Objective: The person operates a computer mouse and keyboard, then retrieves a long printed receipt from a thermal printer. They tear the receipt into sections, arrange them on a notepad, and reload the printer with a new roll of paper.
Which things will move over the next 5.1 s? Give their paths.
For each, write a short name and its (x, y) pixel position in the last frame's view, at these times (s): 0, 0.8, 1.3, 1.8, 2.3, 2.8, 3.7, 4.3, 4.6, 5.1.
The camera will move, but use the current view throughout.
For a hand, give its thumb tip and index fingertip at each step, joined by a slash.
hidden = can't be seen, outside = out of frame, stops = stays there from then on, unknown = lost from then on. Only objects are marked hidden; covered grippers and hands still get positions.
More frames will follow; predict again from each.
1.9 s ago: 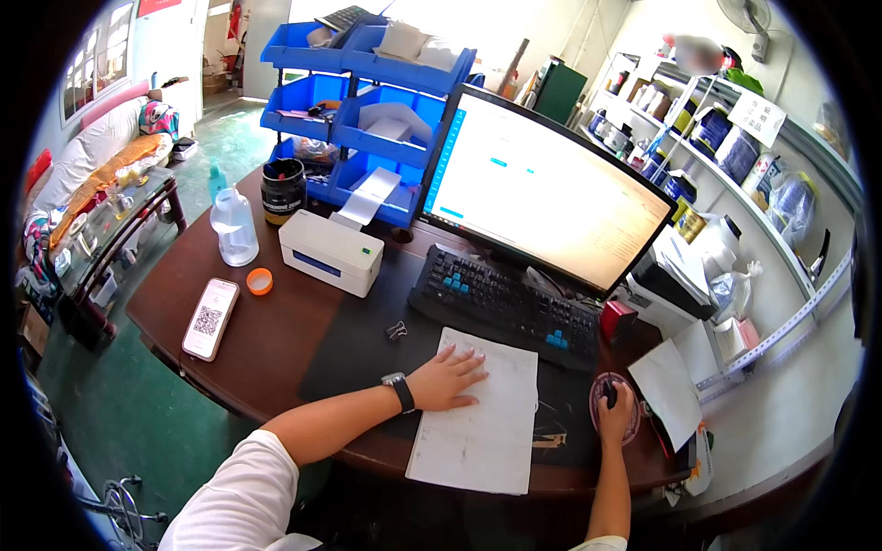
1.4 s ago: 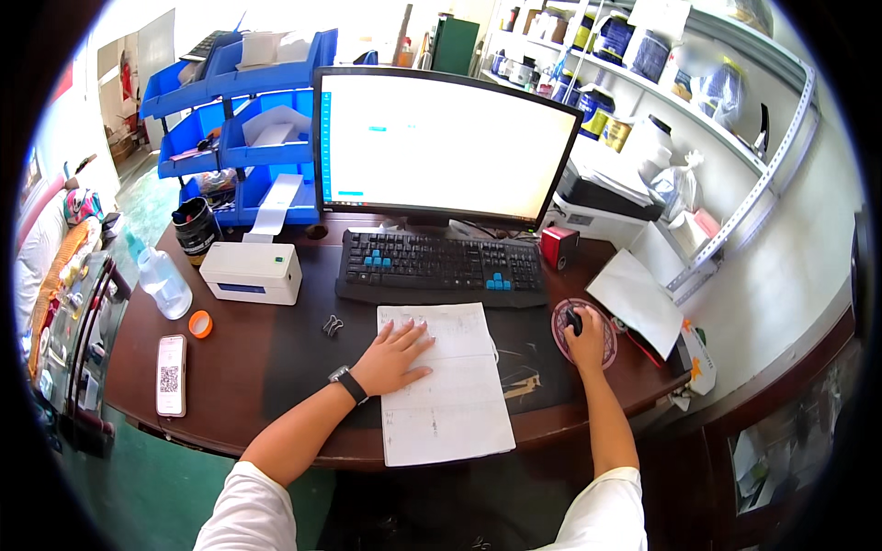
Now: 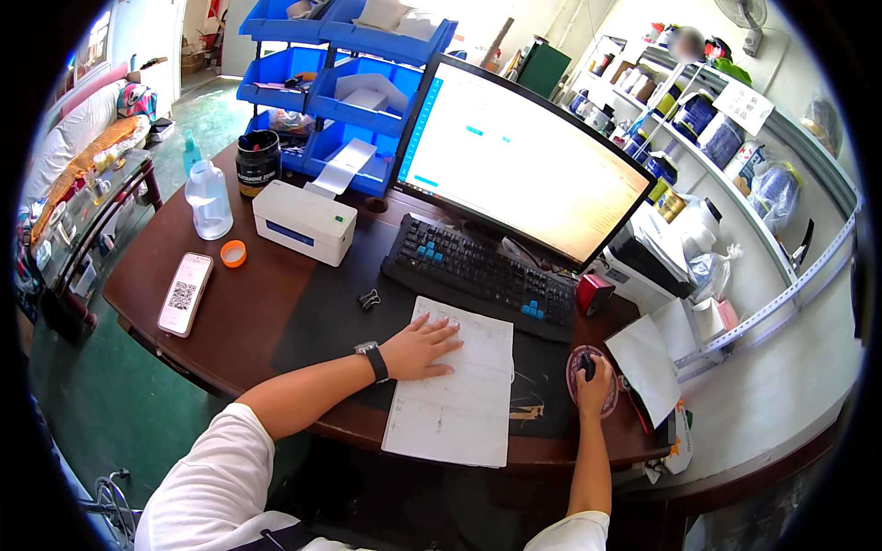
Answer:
blue pen: hidden hidden hidden hidden hidden hidden (678, 231) (689, 351) (488, 415) (438, 427)
strip of printed shipping labels: hidden hidden hidden hidden hidden hidden (268, 247) (259, 243) (252, 246) (249, 288)
right hand: (584, 370)/(595, 357) (581, 369)/(594, 354) (581, 370)/(594, 355) (589, 367)/(604, 352) (655, 256)/(664, 250) (660, 224)/(660, 228) (671, 239)/(677, 239) (664, 323)/(661, 323) (459, 411)/(460, 406) (415, 403)/(423, 427)

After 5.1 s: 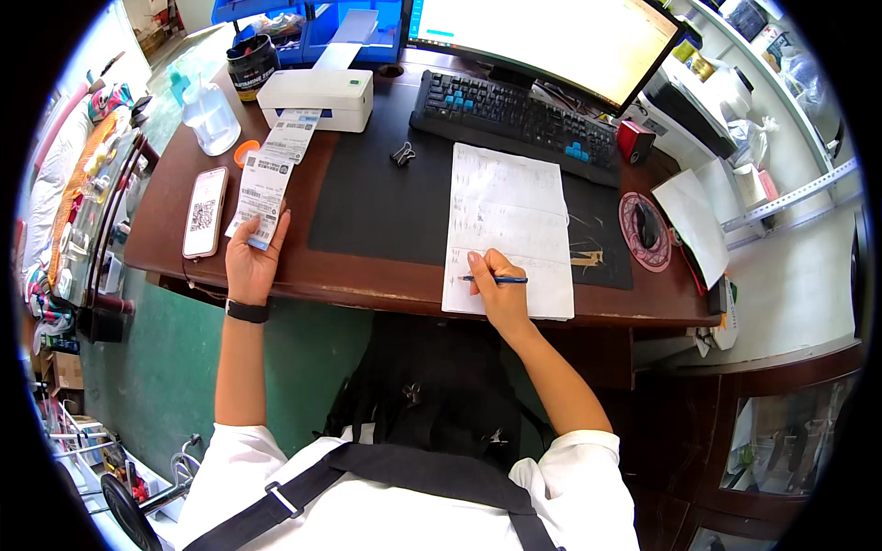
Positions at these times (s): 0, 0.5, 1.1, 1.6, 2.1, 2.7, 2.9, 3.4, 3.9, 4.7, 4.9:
blue pen: (498, 280) (500, 277) (502, 282) (486, 191) (460, 160) stops
strip of printed shipping labels: (270, 179) (278, 181) (269, 196) (265, 214) (258, 244) (265, 260) (265, 272) (268, 265) (294, 245) (302, 247) (310, 249)
left hand: (255, 218)/(261, 197) (260, 226)/(262, 205) (257, 229)/(260, 206) (250, 268)/(256, 238) (220, 357)/(225, 319) (207, 386)/(232, 346) (205, 387)/(236, 352) (239, 388)/(252, 361) (282, 368)/(290, 361) (304, 394)/(306, 387) (309, 396)/(311, 391)
right hand: (471, 254)/(482, 282) (469, 258)/(475, 278) (472, 261)/(483, 286) (507, 195)/(486, 154) (322, 144)/(334, 144) (321, 120)/(315, 127) (325, 121)/(320, 128) (323, 116)/(318, 124) (312, 124)/(309, 130) (316, 133)/(314, 138) (321, 134)/(320, 140)

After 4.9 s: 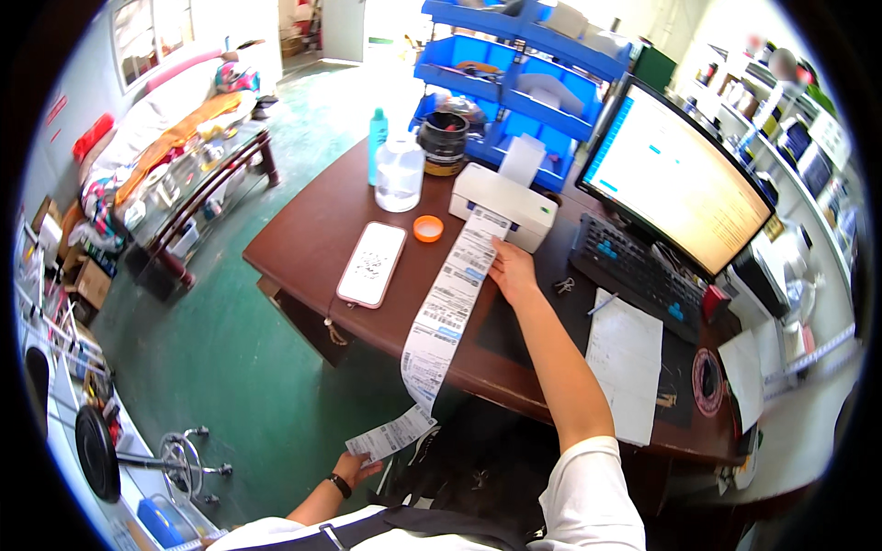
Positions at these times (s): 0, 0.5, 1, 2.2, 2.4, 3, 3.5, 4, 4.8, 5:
strip of printed shipping labels: (438, 331) (405, 317) (402, 423) (401, 422) (401, 427) (418, 439) (471, 444) (541, 443) (517, 444) (528, 444)
printed shipping label: hidden hidden hidden hidden hidden hidden hidden (584, 395) (557, 355) (557, 355)
left hand: (367, 455)/(369, 450) (371, 449)/(373, 444) (373, 443)/(374, 442) (384, 447)/(390, 432) (385, 437)/(389, 425) (406, 457)/(413, 446) (463, 450)/(452, 421) (538, 432)/(524, 437) (516, 407)/(505, 415) (532, 409)/(521, 414)
right hand: (495, 238)/(489, 241) (449, 253)/(447, 259) (427, 281)/(426, 269) (416, 290)/(422, 257) (410, 306)/(414, 272) (381, 291)/(389, 260) (475, 447)/(472, 421) (607, 373)/(607, 368) (567, 331)/(579, 317) (541, 425)/(547, 413)

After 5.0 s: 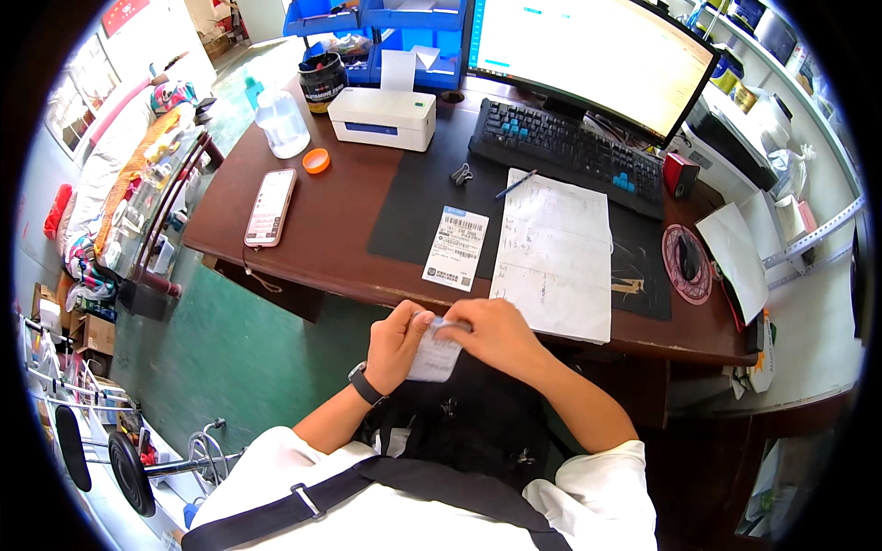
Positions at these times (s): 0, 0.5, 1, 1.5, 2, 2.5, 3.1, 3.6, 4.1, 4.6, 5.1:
strip of printed shipping labels: (436, 351) (448, 354) (436, 366) (467, 348) (469, 359) (435, 376) (420, 361) (433, 352) (409, 348) (415, 347) (426, 369)
printed shipping label: hidden (477, 283) (532, 261) (526, 269) stops
printed shipping label: hidden hidden hidden (523, 285) (528, 287) (566, 204) (440, 242) (440, 242) (440, 242) hidden hidden
printed shipping label: hidden hidden hidden hidden hidden hidden hidden (460, 283) (471, 249) (451, 260) (451, 260)
printed shipping label: hidden hidden hidden hidden hidden hidden hidden hidden hidden (433, 277) (449, 262)
left hand: (426, 310)/(424, 318) (438, 320)/(425, 340) (422, 321)/(422, 336) (456, 312)/(457, 326) (461, 323)/(451, 340) (427, 329)/(427, 341) (408, 316)/(406, 331) (423, 313)/(418, 333) (385, 287)/(385, 310) (402, 282)/(417, 297) (409, 311)/(408, 329)
right hand: (443, 327)/(455, 314) (493, 256)/(499, 256) (550, 225)/(557, 220) (519, 268)/(527, 270) (526, 264)/(531, 267) (597, 189)/(592, 198) (449, 265)/(467, 256) (469, 256)/(480, 257) (485, 219)/(493, 218) (446, 249)/(458, 249) (482, 219)/(491, 223)

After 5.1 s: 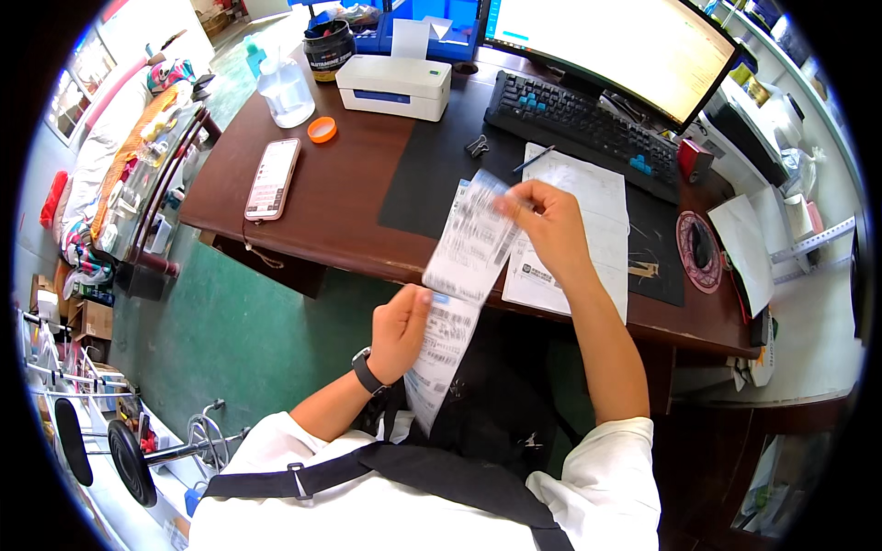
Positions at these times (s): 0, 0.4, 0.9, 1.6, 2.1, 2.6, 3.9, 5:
strip of printed shipping labels: (441, 351) (434, 362) (443, 366) (444, 356) (447, 348) (445, 357) (457, 316) (535, 257)
printed shipping label: (474, 237) (510, 178) (499, 209) (477, 224) stops
printed shipping label: hidden hidden hidden hidden (483, 266) (485, 263) (563, 363) (588, 296)
left hand: (423, 289)/(421, 308) (431, 302)/(428, 307) (470, 320)/(463, 313) (450, 302)/(450, 301) (442, 299)/(445, 312) (442, 301)/(436, 320) (441, 252)/(452, 277) (543, 234)/(556, 200)
right hand: (504, 192)/(512, 198) (527, 153)/(532, 157) (511, 180)/(517, 183) (487, 202)/(505, 185) (495, 238)/(506, 241) (503, 229)/(509, 233) (559, 317)/(561, 316) (605, 274)/(607, 265)

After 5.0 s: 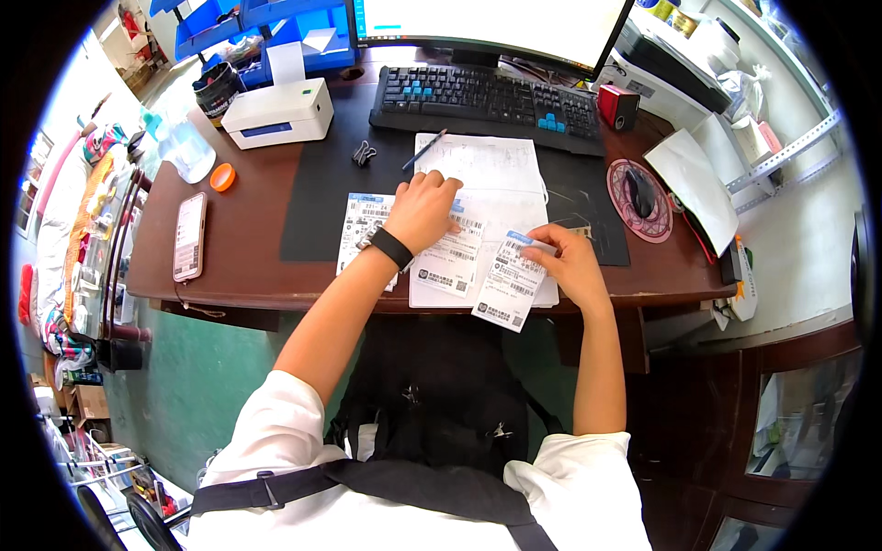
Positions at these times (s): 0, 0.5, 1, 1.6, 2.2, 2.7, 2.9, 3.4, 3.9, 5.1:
printed shipping label: (364, 234) (364, 234) (364, 234) (394, 346) (463, 280) (465, 244) (472, 252) (477, 243) (474, 226) (474, 226)
printed shipping label: (513, 281) (508, 250) (478, 215) hidden hidden hidden hidden hidden hidden hidden
left hand: (452, 226)/(458, 187) (450, 203)/(448, 187) (432, 197)/(429, 164) (415, 343)/(398, 286) (412, 286)/(424, 262) (438, 242)/(442, 203) (432, 257)/(446, 231) (442, 259)/(442, 253) (349, 417)/(377, 374) unknown
right hand: (526, 254)/(528, 243) (516, 226)/(525, 218) (481, 211)/(487, 191) (420, 335)/(413, 349) (467, 278)/(561, 228) (479, 248)/(502, 196) (488, 255)/(490, 225) (527, 200)/(534, 151) (626, 192)/(636, 168) (630, 194)/(638, 175)

